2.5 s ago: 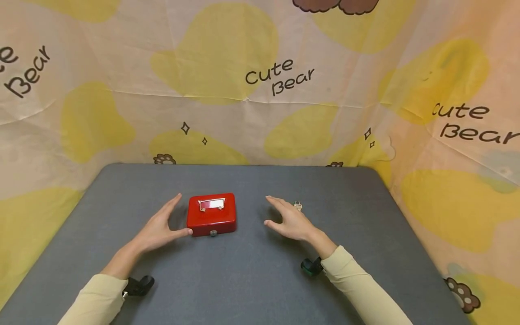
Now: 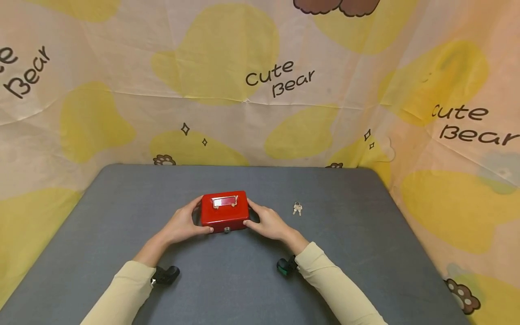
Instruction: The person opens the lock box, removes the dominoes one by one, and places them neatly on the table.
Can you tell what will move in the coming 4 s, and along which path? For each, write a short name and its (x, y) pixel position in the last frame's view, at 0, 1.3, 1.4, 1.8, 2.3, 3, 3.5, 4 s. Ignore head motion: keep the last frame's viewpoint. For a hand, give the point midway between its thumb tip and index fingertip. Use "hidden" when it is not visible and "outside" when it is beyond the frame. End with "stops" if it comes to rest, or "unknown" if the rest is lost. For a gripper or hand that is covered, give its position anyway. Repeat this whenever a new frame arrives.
red metal lock box: (225, 211) (244, 207) (245, 206) (247, 206) stops
left hand: (205, 212) (224, 206) (225, 206) (227, 205) stops
right hand: (242, 211) (259, 203) (260, 202) (262, 200) (263, 198) (263, 194) stops

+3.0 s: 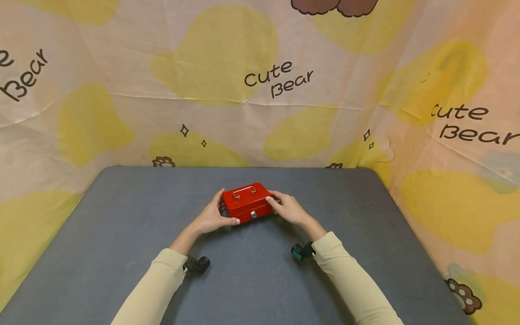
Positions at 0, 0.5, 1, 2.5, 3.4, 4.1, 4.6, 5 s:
right hand: (263, 195) (262, 194) (262, 193) (291, 206) (293, 209) (296, 212) (295, 212) (292, 208)

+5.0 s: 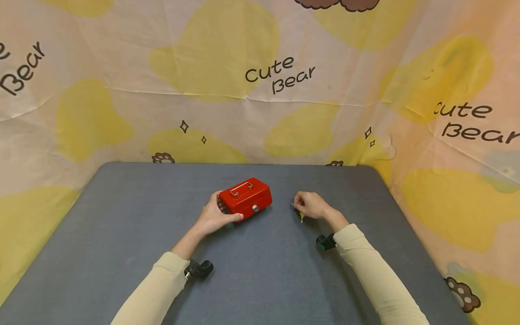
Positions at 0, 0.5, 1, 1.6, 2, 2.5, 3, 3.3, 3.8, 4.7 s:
small silver keys on a ring: (299, 212) (289, 202) (286, 203) (280, 200) (271, 204) (263, 206) stops
right hand: (293, 206) (287, 203) (283, 203) (276, 202) (270, 204) (264, 206) (262, 207) stops

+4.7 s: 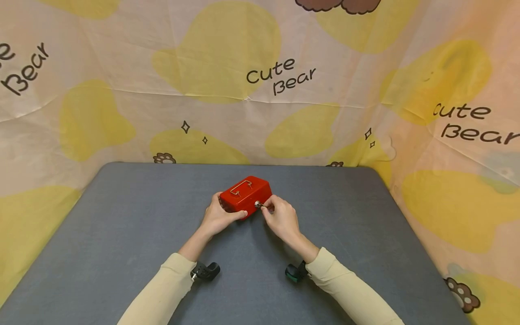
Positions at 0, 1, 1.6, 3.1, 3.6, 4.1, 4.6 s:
right hand: (261, 208) (260, 209) (258, 211) (262, 205) (267, 190) (263, 192) (260, 194)

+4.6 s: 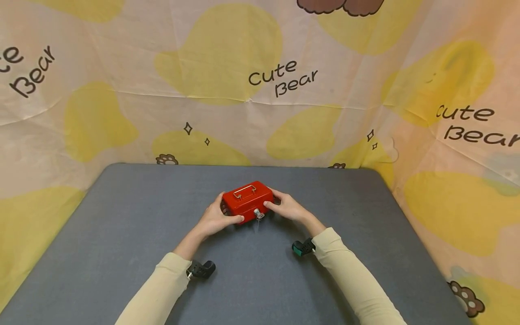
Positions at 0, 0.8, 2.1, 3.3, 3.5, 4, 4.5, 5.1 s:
red metal lock box: (249, 202) (254, 207) (257, 216) stops
small silver keys on a ring: (260, 216) (260, 222) (259, 238) (258, 245) stops
left hand: (231, 204) (235, 206) (236, 215) stops
right hand: (262, 195) (268, 202) (273, 213) stops

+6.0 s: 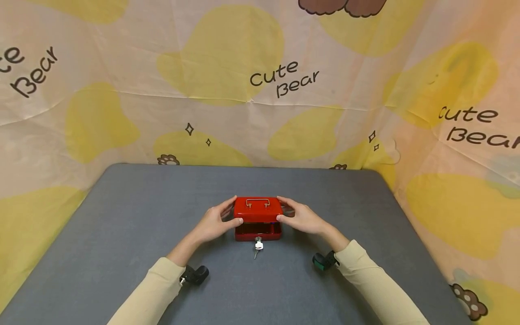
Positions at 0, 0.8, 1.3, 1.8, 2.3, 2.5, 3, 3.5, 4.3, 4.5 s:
red metal lock box: (258, 218) (258, 217) (258, 217) (258, 214) (258, 210) stops
left hand: (237, 208) (236, 199) (236, 198) (234, 193) (234, 188) (234, 187) (234, 186) (234, 192) (233, 211) (234, 216)
right hand: (273, 208) (274, 197) (273, 195) (274, 194) (274, 188) stops

